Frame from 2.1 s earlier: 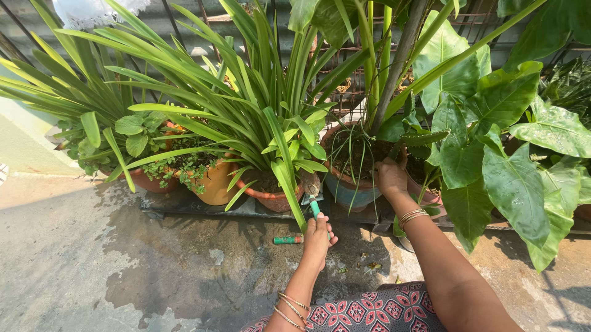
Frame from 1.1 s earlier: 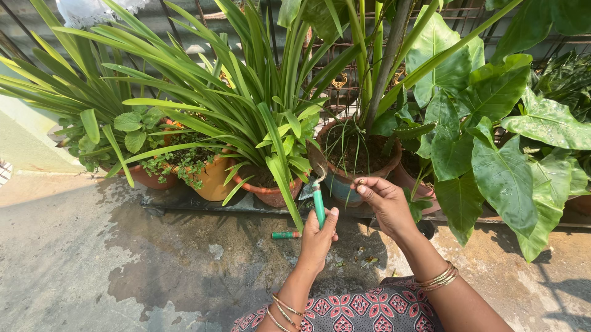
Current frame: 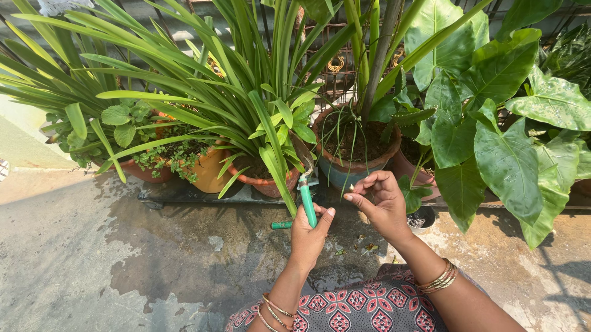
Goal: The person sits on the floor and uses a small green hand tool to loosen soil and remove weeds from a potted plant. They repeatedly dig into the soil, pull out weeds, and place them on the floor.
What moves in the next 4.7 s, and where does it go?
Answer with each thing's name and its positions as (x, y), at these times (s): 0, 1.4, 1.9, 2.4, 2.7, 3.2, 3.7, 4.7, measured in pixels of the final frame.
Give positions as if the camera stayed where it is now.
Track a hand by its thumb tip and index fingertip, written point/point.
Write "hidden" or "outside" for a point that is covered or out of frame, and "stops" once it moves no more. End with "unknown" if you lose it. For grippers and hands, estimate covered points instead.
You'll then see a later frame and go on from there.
right hand: (351, 198)/(366, 182) (402, 154)/(404, 151) (391, 149)/(395, 146) (380, 155)/(381, 151) (379, 154)/(377, 151) (386, 150)/(386, 146) (384, 154)/(384, 154) (378, 154)/(373, 151)

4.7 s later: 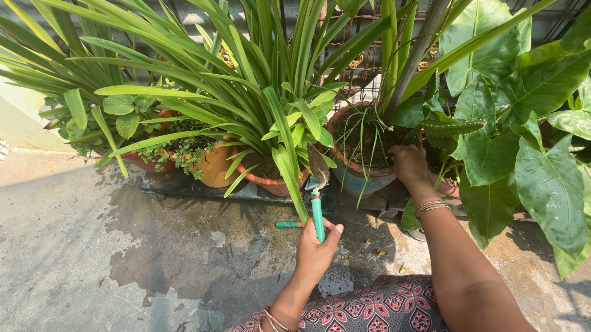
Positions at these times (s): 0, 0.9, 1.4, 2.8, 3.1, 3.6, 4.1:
green-handled metal hand trowel: (316, 191) (318, 190) (318, 189) (325, 189) stops
left hand: (340, 227)/(331, 229) (342, 227)/(333, 229) (343, 226)/(333, 228) (349, 227)/(339, 228) stops
right hand: (395, 158)/(390, 154) (395, 162)/(388, 154) (399, 160)/(392, 154) (386, 172)/(386, 164) (382, 169)/(385, 168) (388, 171)/(392, 167) (384, 169)/(389, 166)

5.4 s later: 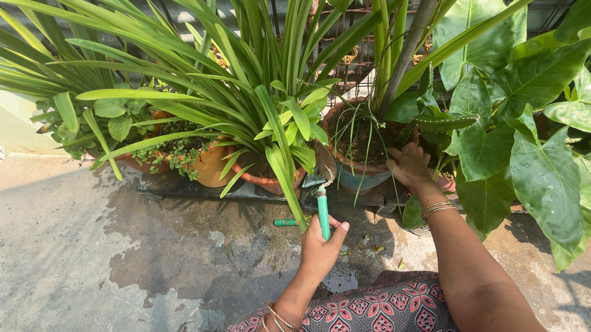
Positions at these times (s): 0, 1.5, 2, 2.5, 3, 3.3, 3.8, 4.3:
green-handled metal hand trowel: (321, 187) (322, 187) (327, 181) (331, 177) (327, 184) (326, 190) (365, 181) (388, 160)
left hand: (346, 226)/(336, 226) (348, 224)/(337, 225) (349, 212)/(339, 215) (353, 207)/(342, 210) (347, 215)/(334, 211) (344, 223)/(329, 220) (354, 249)/(335, 220) (339, 255)/(324, 226)
right hand: (390, 162)/(389, 151) (375, 159)/(380, 145) (364, 176)/(378, 148) (368, 187)/(375, 163) (343, 205)/(341, 202) (330, 200)/(328, 190) (374, 191)/(376, 184) (394, 167)/(394, 155)

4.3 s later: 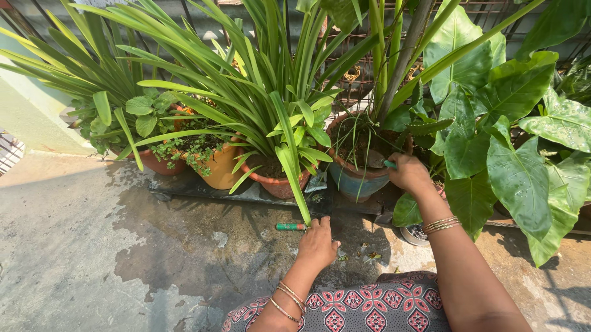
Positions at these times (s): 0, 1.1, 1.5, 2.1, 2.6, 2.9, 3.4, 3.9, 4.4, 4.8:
green-handled metal hand trowel: (384, 163) (366, 142) (361, 146) (364, 143) (361, 151) (366, 148) (369, 157) (367, 159) (371, 150) (366, 160)
left hand: (338, 245)/(325, 218) (323, 243)/(311, 216) (325, 244)/(313, 217) (325, 244)/(313, 217) (330, 244)/(319, 217) (334, 246)/(324, 218) (340, 247)/(330, 219) stops
right hand: (389, 170)/(390, 160) (364, 144)/(365, 139) (361, 148)/(363, 145) (362, 148)/(362, 142) (358, 152)/(360, 146) (366, 150)/(368, 145) (370, 160)/(372, 154) (371, 163)/(373, 158) (372, 153)/(374, 149) (368, 165)/(372, 161)

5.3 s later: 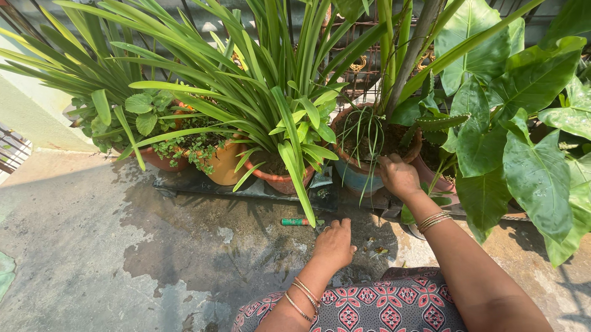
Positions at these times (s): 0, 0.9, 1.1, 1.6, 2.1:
green-handled metal hand trowel: (376, 162) (400, 159) (415, 160) (436, 168) hidden
left hand: (353, 251)/(344, 222) (363, 259)/(353, 229) (367, 259)/(357, 230) (374, 262)/(365, 233) (363, 261)/(354, 233)
right hand: (382, 168)/(380, 159) (406, 169)/(404, 158) (421, 171)/(418, 158) (440, 176)/(442, 165) (437, 157)/(440, 148)

